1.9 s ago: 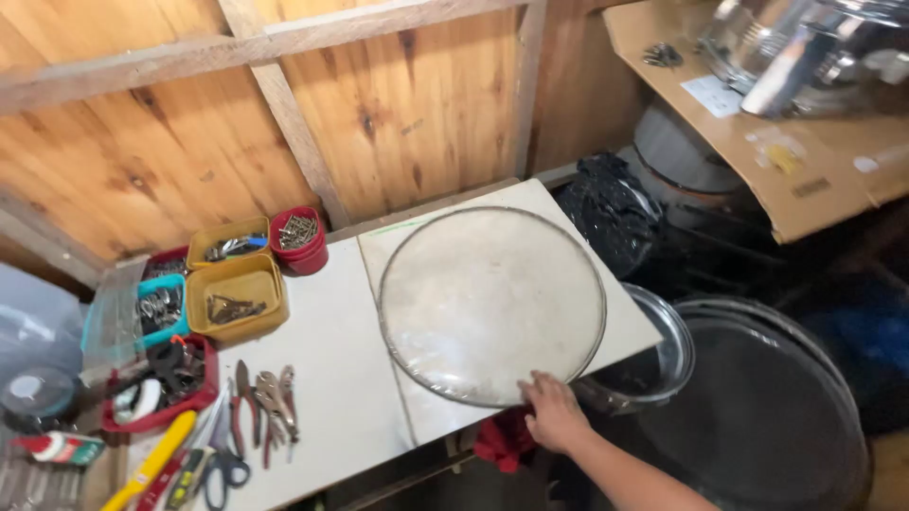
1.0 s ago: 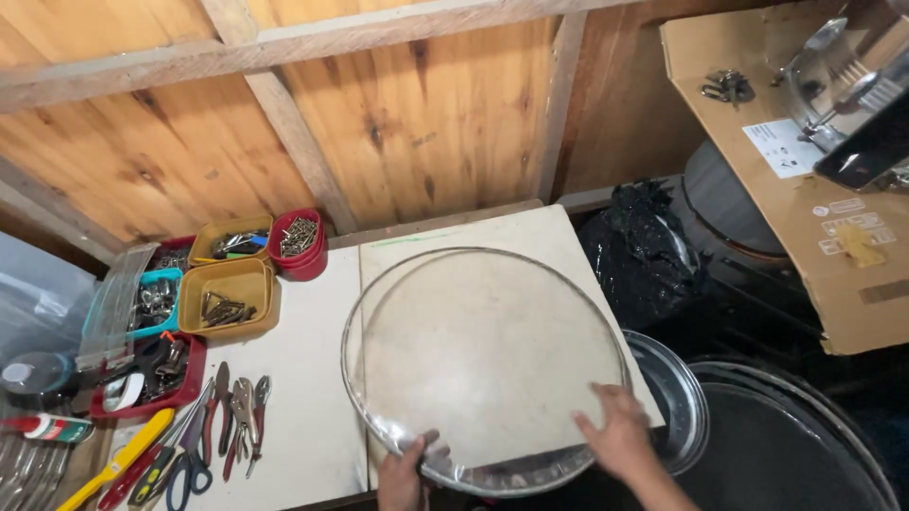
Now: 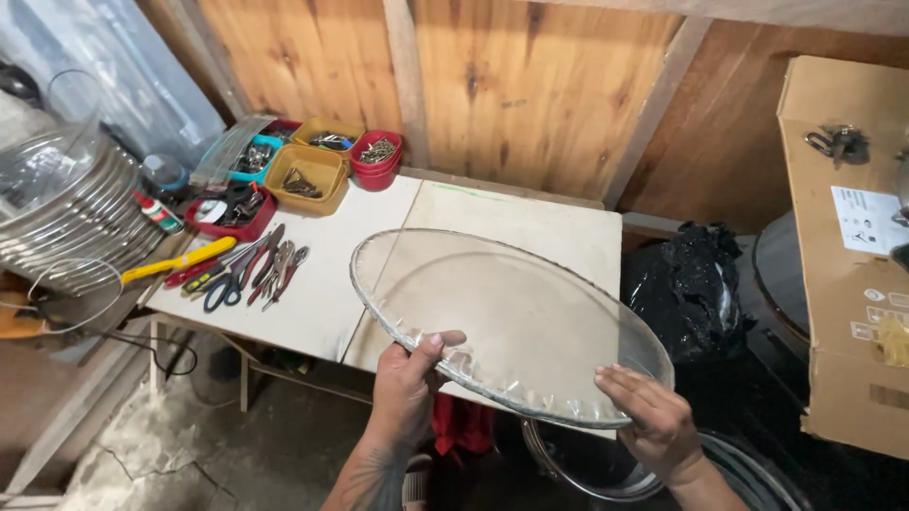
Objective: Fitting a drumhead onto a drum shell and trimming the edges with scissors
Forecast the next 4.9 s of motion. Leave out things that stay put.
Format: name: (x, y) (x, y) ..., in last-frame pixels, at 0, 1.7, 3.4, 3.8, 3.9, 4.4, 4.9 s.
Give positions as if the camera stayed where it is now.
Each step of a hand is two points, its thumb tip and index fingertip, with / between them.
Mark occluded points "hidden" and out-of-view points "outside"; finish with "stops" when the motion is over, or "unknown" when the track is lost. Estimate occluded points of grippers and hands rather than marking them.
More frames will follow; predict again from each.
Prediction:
clear plastic drumhead: (508, 328) (807, 324) hidden hidden hidden (635, 264) (439, 222)
wooden drum shell: hidden (281, 309) (454, 257) (452, 246) (449, 240) (422, 224) (401, 211)
left hand: (438, 335)/(460, 337) (435, 422)/(397, 361) (579, 338)/(572, 331) (437, 340)/(427, 333) (340, 296)/(329, 284) (296, 227)/(297, 223) (283, 225)/(290, 225)
right hand: (632, 415)/(598, 379) outside unknown

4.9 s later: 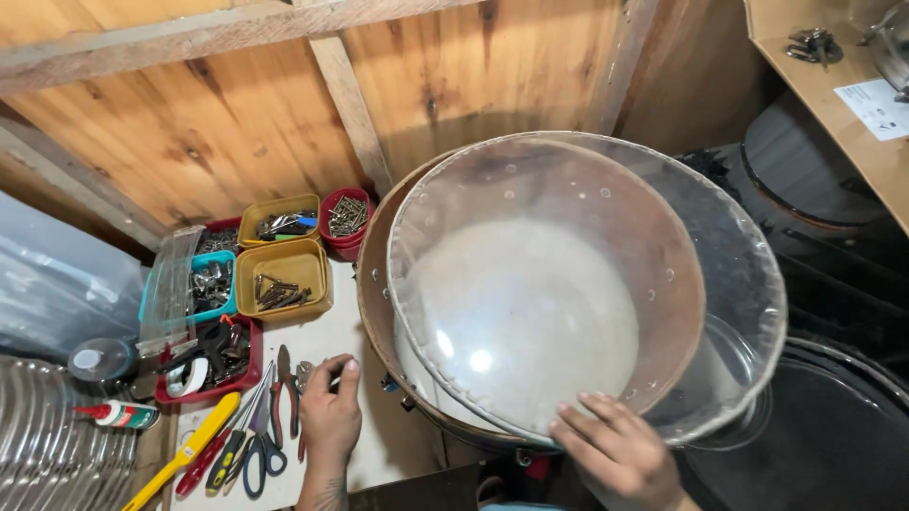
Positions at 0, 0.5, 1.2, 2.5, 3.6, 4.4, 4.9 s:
clear plastic drumhead: (582, 288) (535, 287) (522, 287) (533, 285) (530, 284) (536, 283) (529, 286)
left hand: (351, 366)/(350, 359) (378, 363)/(357, 348) (375, 360)/(352, 336) (375, 371)/(377, 361) (416, 439)/(418, 415) (341, 260)/(353, 267) (349, 262)/(357, 263)
right hand: (570, 442)/(555, 426) (478, 461)/(478, 429) (691, 350)/(710, 326) (698, 357)/(698, 356) (672, 425)/(681, 411) (628, 446)/(630, 436) (620, 424)/(641, 417)

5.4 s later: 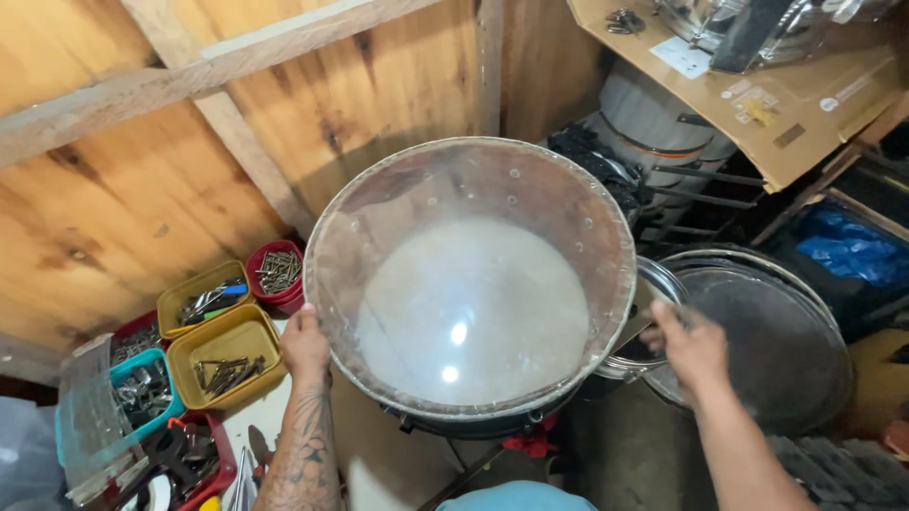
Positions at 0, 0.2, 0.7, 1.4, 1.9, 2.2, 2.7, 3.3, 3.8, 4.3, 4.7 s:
clear plastic drumhead: (469, 273) (467, 272) (468, 279) (473, 275) (474, 273) (474, 273) (484, 274) (492, 267) (469, 291) stops
wooden drum shell: (469, 287) (467, 285) (469, 287) (474, 286) (475, 286) (475, 285) (484, 287) (493, 281) (471, 303) stops
left hand: (309, 304)/(311, 308) (309, 302)/(309, 307) (306, 308)/(308, 313) (309, 306)/(311, 309) (309, 306)/(311, 310) (308, 306)/(310, 310) (281, 312)/(299, 298) (337, 377)/(348, 365) (425, 465)/(433, 476) (407, 474)/(410, 471) (284, 385)/(281, 379)
right hand: (654, 303)/(649, 312) (632, 253)/(637, 253) (623, 262)/(628, 255) (622, 262)/(626, 253) (625, 260)/(629, 251) (625, 257)/(628, 249) (636, 382)/(637, 370) (638, 313)/(630, 317) (634, 232)/(613, 243) (643, 278)/(628, 293) (655, 274)/(641, 274)

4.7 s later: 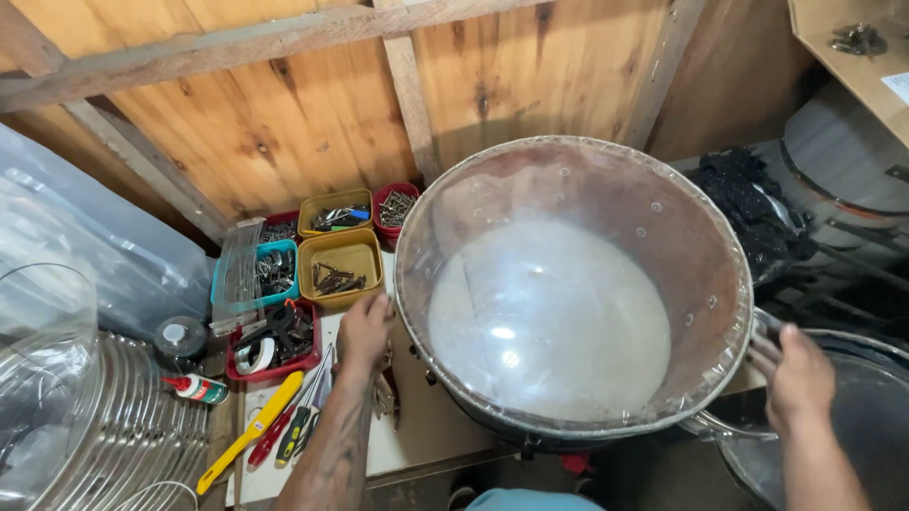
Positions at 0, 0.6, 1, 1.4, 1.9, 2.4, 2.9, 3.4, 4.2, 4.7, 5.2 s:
clear plastic drumhead: (572, 284) (574, 276) (584, 265) (594, 259) (594, 261) (576, 264) stops
wooden drum shell: (570, 297) (571, 289) (581, 280) (592, 272) (593, 274) (573, 273) stops
dark-handled scissors: (323, 416) (323, 416) (323, 416) (323, 416) (323, 403) (326, 409) (315, 399) (439, 400) (471, 384) (478, 376) (487, 381)
left hand: (385, 300)/(383, 295) (396, 276)/(400, 273) (388, 292)/(391, 284) (303, 407)/(306, 403) (339, 433)/(327, 442) (336, 446)/(334, 459) (312, 444)/(298, 426) (413, 445)/(412, 393) (433, 405)/(441, 381) (425, 388)/(434, 391) (436, 399)/(429, 394)
right hand: (791, 328)/(772, 325) (758, 286)/(753, 287) (761, 276)/(755, 285) (776, 271)/(752, 294) (791, 270)/(783, 309) (693, 355)/(697, 336) (586, 420)/(588, 382) (583, 423)/(583, 396) (587, 422)/(587, 398) stops

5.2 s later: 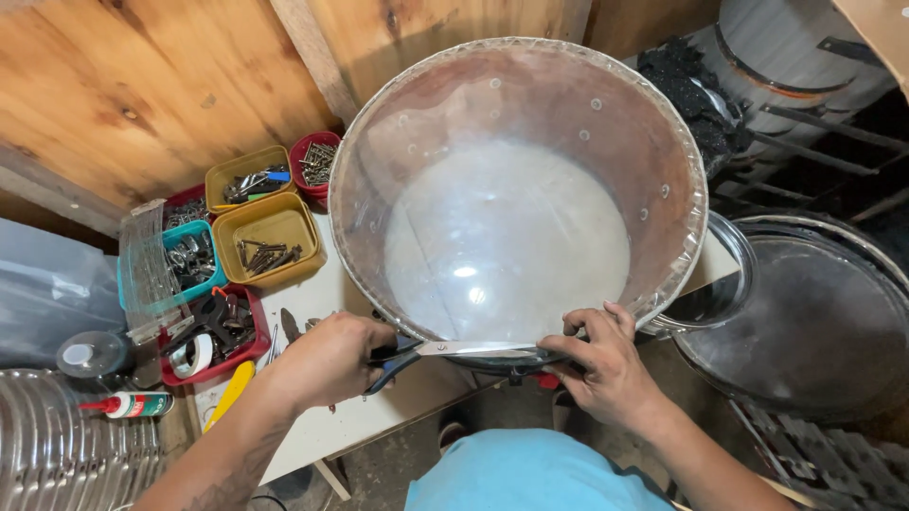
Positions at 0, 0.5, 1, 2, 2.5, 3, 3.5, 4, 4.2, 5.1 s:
dark-handled scissors: (438, 348) (445, 357) (458, 359) (472, 355) (456, 358) (480, 356) (484, 356) (490, 356) (493, 356) (502, 356)
left hand: (386, 378)/(377, 375) (383, 383)/(393, 384) (399, 392)/(405, 388) (437, 376)/(423, 372) (394, 394)/(395, 378) (444, 394)/(437, 370) (436, 391)/(437, 364) (447, 383)/(444, 363) (448, 363)/(450, 354) (444, 378)/(457, 363)
right hand: (553, 365)/(544, 343) (549, 363)/(558, 326) (547, 364)/(568, 332) (534, 364)/(526, 336) (533, 342)/(534, 341) (530, 333)/(537, 341) (530, 332)/(542, 341) (530, 333)/(536, 343) (529, 331)/(538, 341) (530, 330)/(534, 336)

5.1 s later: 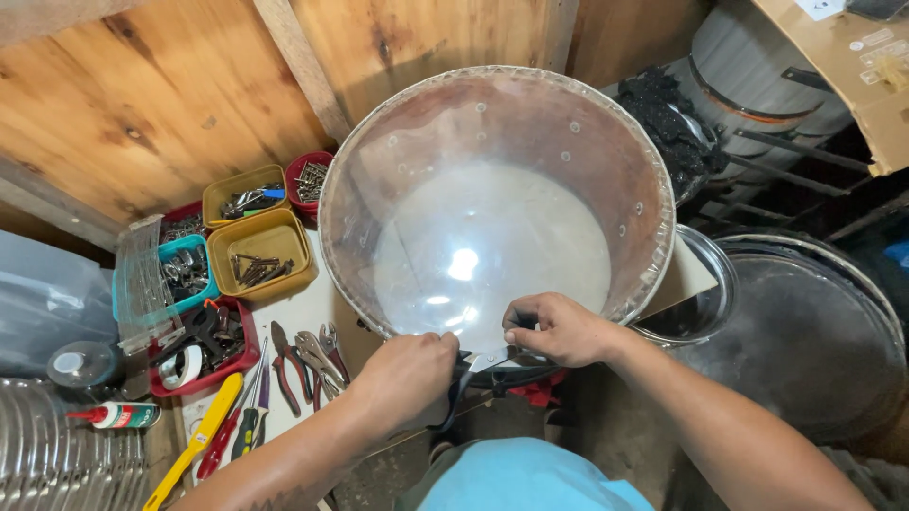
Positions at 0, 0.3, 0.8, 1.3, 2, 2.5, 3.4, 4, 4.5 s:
dark-handled scissors: (480, 361) (480, 365) (475, 365) (448, 367) (443, 371) (442, 367) (465, 367) (456, 367) (444, 369)
left hand: (424, 381)/(437, 367) (420, 385)/(435, 378) (432, 401)/(423, 371) (386, 405)/(393, 395) (379, 408)/(382, 401) (393, 392)/(389, 389) (407, 391)/(415, 384) (391, 399)/(398, 388) (388, 394)/(388, 394)
right hand: (506, 335)/(511, 341) (507, 321)/(513, 330) (547, 282)/(550, 288) (722, 363)/(724, 349) (545, 365)/(552, 351) (545, 364)/(553, 350) stops

